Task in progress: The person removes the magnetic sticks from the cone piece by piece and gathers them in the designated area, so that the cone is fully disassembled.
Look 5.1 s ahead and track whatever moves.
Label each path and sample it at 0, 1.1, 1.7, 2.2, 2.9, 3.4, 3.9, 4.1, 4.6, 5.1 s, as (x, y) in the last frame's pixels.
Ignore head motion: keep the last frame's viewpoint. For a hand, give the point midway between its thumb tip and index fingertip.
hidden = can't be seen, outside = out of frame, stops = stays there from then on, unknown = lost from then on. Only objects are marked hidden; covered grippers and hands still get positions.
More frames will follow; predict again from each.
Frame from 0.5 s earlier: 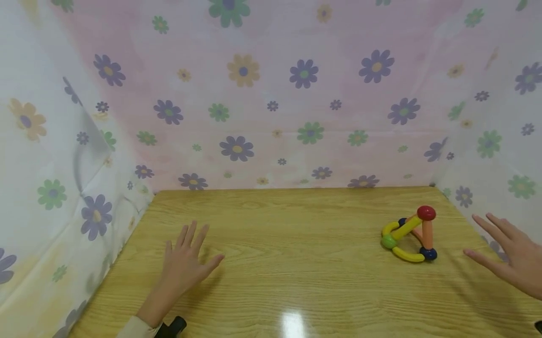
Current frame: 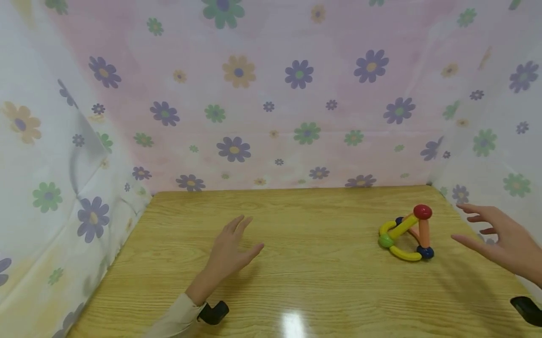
red magnetic ball: (423, 212) (419, 211) (397, 214) (387, 216) (381, 216) (380, 215) (380, 215) (380, 215) (380, 215) (384, 211)
straight orange magnetic stick: (424, 233) (424, 233) (401, 236) (393, 237) (387, 238) stops
straight yellow magnetic stick: (403, 226) (403, 226) (387, 224) (378, 226) (373, 226) (371, 225) (370, 225) (369, 225) (370, 225) (367, 235)
ring of curved magnetic sticks and balls: (405, 240) (405, 240) (386, 245) (378, 246) (372, 247) (371, 246) (370, 247) (370, 247) (371, 246) (378, 252)
left hand: (263, 232) (374, 221) (402, 220) (395, 223) (388, 225) stops
right hand: (462, 218) (420, 215) (400, 216) (390, 218) (381, 221) (382, 220) (381, 220) (381, 219) (382, 217) (384, 213)

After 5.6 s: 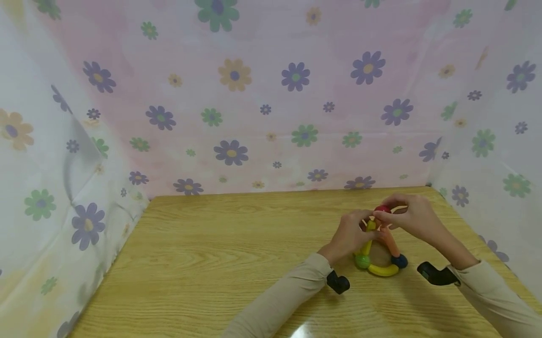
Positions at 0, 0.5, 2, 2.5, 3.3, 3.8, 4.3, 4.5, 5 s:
red magnetic ball: (382, 211) (383, 215) (405, 203) (406, 205) (397, 209) (397, 209) (395, 209) (396, 209) (400, 210)
right hand: (383, 213) (383, 217) (404, 202) (404, 206) (400, 209) (399, 208) (401, 208) stops

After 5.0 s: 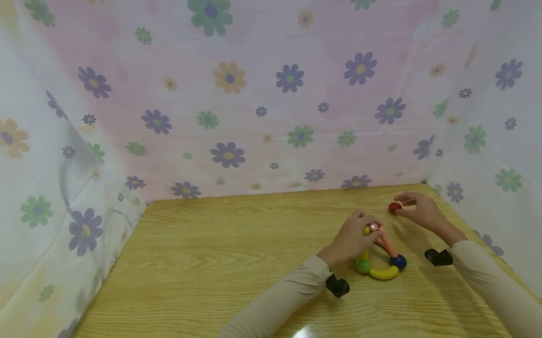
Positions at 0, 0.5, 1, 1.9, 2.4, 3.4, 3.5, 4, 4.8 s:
straight orange magnetic stick: (388, 242) (388, 243) (386, 245) (404, 246) (412, 254) (415, 270) (414, 273) (409, 278) (404, 280)
straight orange magnetic stick: (374, 228) (373, 229) (371, 229) (361, 230) stops
straight yellow magnetic stick: (365, 244) (365, 245) (363, 245) (351, 243) (343, 250) (336, 266) (335, 267) (331, 266) (315, 260)
ring of curved magnetic sticks and balls: (380, 259) (380, 259) (379, 260) (370, 256) (367, 256) (368, 258) (368, 258) (364, 257) (363, 256)
left hand: (390, 230) (389, 231) (383, 230) (368, 234) (357, 248) (345, 269) (344, 270) (337, 269) (370, 269)
right hand: (400, 205) (395, 217) (382, 234) (408, 244) (415, 255) (414, 269) (414, 272) (405, 273) (365, 227)

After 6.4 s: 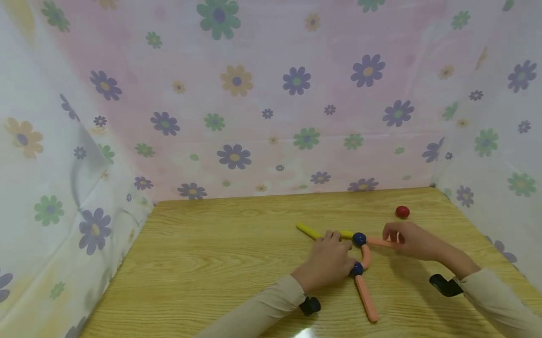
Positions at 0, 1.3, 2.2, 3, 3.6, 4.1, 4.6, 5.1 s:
straight orange magnetic stick: (367, 298) (324, 300) (322, 301) (322, 302) (321, 301) (326, 305) (328, 307) (335, 311)
straight orange magnetic stick: (383, 242) (374, 253) (390, 243) (405, 234) (411, 229) (412, 227) (417, 228) (417, 228)
straight yellow magnetic stick: (310, 233) (311, 226) (310, 226) (310, 225) (309, 227) (307, 228) (306, 230) (298, 235)
ring of curved magnetic sticks and balls: (346, 253) (336, 258) (335, 259) (335, 258) (335, 259) (335, 260) (335, 260) (330, 260)
right hand: (393, 245) (378, 254) (389, 245) (404, 235) (409, 230) (413, 228) (404, 233) (382, 247)

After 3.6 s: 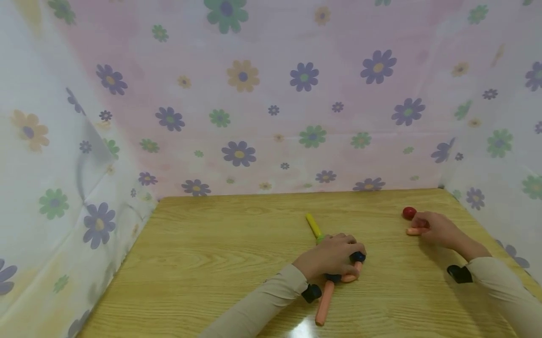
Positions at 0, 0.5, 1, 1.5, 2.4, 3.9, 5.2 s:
straight orange magnetic stick: (325, 302) (330, 307) (333, 308) (339, 313) (365, 305) (376, 266) (396, 254)
straight yellow magnetic stick: (314, 226) (311, 228) (311, 230) (302, 235) (273, 259) (308, 304) (315, 315)
ring of curved magnetic sticks and balls: (340, 260) (340, 261) (340, 261) (334, 261) (324, 266) (333, 268) (336, 270)
left hand: (370, 267) (371, 265) (370, 268) (365, 265) (346, 258) (359, 274) (364, 278)
right hand: (417, 232) (421, 230) (412, 235) (389, 249) (358, 285) (378, 267) (402, 255)

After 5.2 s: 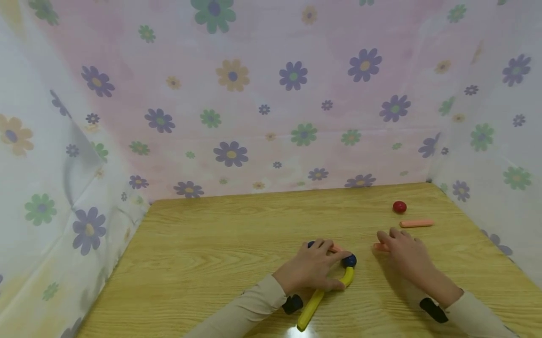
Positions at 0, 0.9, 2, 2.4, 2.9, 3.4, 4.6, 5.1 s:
straight orange magnetic stick: (387, 247) (411, 240) (420, 234) (419, 234) (418, 233) hidden (423, 232) (423, 232)
straight yellow magnetic stick: (310, 310) (311, 310) (312, 311) (318, 313) (321, 313) (324, 314) (362, 312) (357, 285)
ring of curved magnetic sticks and balls: (329, 266) (330, 266) (331, 266) (329, 266) (329, 265) (327, 265) (325, 266) (317, 263)
left hand: (357, 272) (355, 272) (356, 271) (356, 269) (356, 267) (349, 266) (346, 275) (339, 264)
right hand: (393, 248) (413, 237) (424, 237) (422, 236) (421, 235) (398, 241) (361, 284) (358, 289)

